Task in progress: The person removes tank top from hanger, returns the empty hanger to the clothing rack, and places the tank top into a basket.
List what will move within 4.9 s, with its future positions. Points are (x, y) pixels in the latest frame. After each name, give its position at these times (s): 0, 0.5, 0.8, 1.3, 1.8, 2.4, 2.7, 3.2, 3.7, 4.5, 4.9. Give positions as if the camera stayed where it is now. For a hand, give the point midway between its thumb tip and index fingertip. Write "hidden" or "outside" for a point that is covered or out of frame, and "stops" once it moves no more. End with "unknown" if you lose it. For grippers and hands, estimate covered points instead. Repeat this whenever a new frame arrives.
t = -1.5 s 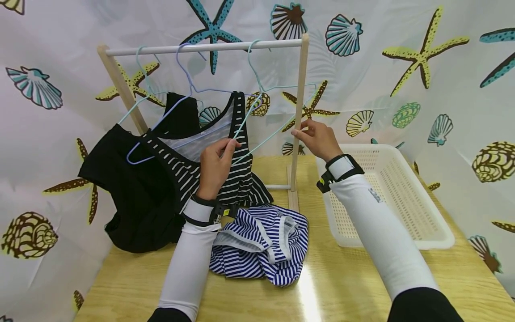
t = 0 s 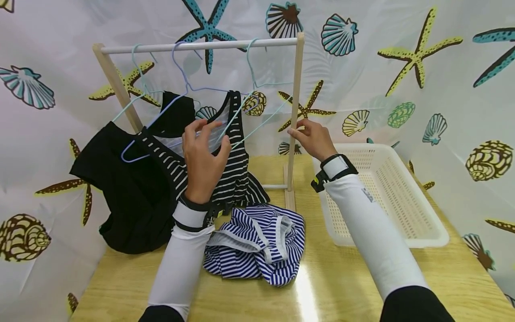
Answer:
left hand: (227, 132) (250, 153) (257, 162) (272, 195) (275, 223) (278, 232) unknown

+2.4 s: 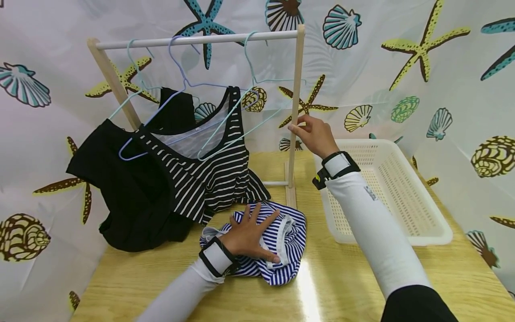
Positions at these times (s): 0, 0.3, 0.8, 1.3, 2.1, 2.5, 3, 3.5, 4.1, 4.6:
right hand: (291, 129) (292, 129) (291, 129) (291, 129) (291, 129) (292, 129) (335, 140) (375, 156) (385, 167) (387, 168)

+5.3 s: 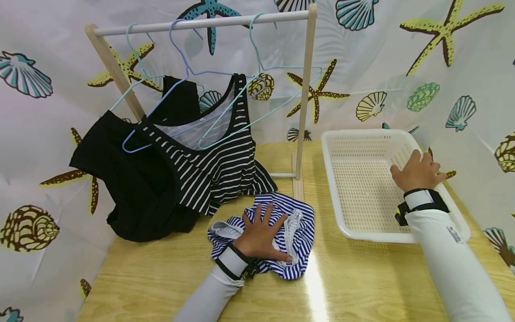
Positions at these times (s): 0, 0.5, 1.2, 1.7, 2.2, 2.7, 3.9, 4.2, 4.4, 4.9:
blue and white striped tank top: hidden hidden (267, 235) (267, 236) (267, 236) (268, 236) (270, 237) (271, 239) (272, 241) (274, 243)

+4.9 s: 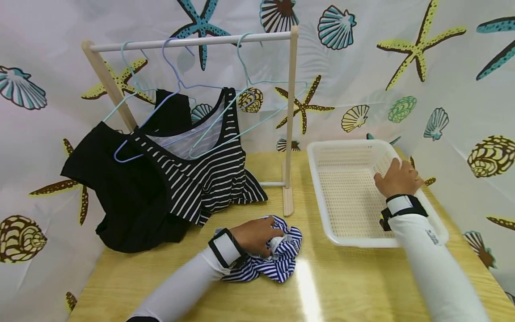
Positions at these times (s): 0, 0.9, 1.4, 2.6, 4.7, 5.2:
blue and white striped tank top: (264, 250) (263, 226) (264, 219) (300, 177) (392, 196) (367, 204)
left hand: (279, 240) (274, 216) (272, 211) (308, 172) (396, 184) (371, 190)
right hand: (383, 167) (383, 167) (388, 166) (394, 167) unknown

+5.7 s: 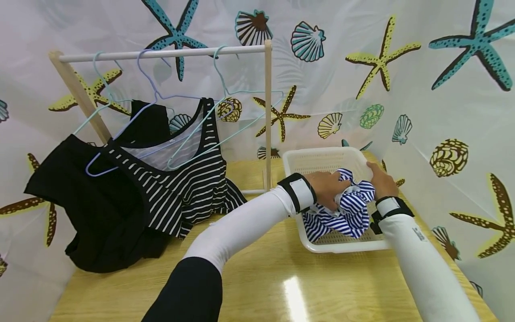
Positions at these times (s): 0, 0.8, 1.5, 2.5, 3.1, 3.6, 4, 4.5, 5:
blue and white striped tank top: (340, 208) (337, 217) (327, 220) stops
left hand: (340, 195) (335, 195) (329, 196) (280, 190) (242, 194) (209, 193) (190, 190) (156, 176) (128, 154)
right hand: (367, 170) (365, 173) (366, 173) (365, 173) (364, 172) (365, 173) (367, 173) (363, 170) (342, 153)

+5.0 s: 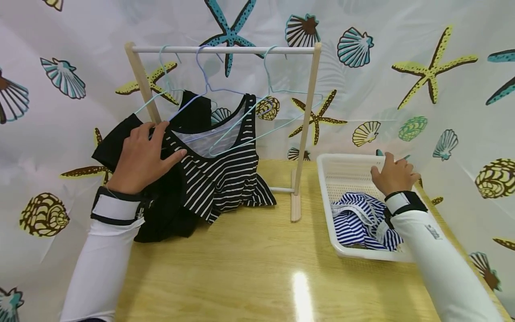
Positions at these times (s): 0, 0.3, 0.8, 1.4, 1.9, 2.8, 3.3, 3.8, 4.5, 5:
lavender blue hanger: (202, 113) (202, 113) (203, 113) (210, 115) (215, 115) (209, 105) (202, 108) (190, 119) (179, 128) hidden
black tank top with white stripes: (216, 165) (216, 165) (218, 166) (222, 169) (224, 168) (223, 162) (216, 167) (207, 176) (201, 188) hidden
left hand: (181, 139) (182, 135) (184, 132) (193, 129) (191, 126) (183, 119) (171, 125) (153, 133) (127, 150) unknown
right hand: (377, 160) (354, 149) (313, 135) (300, 134) stops

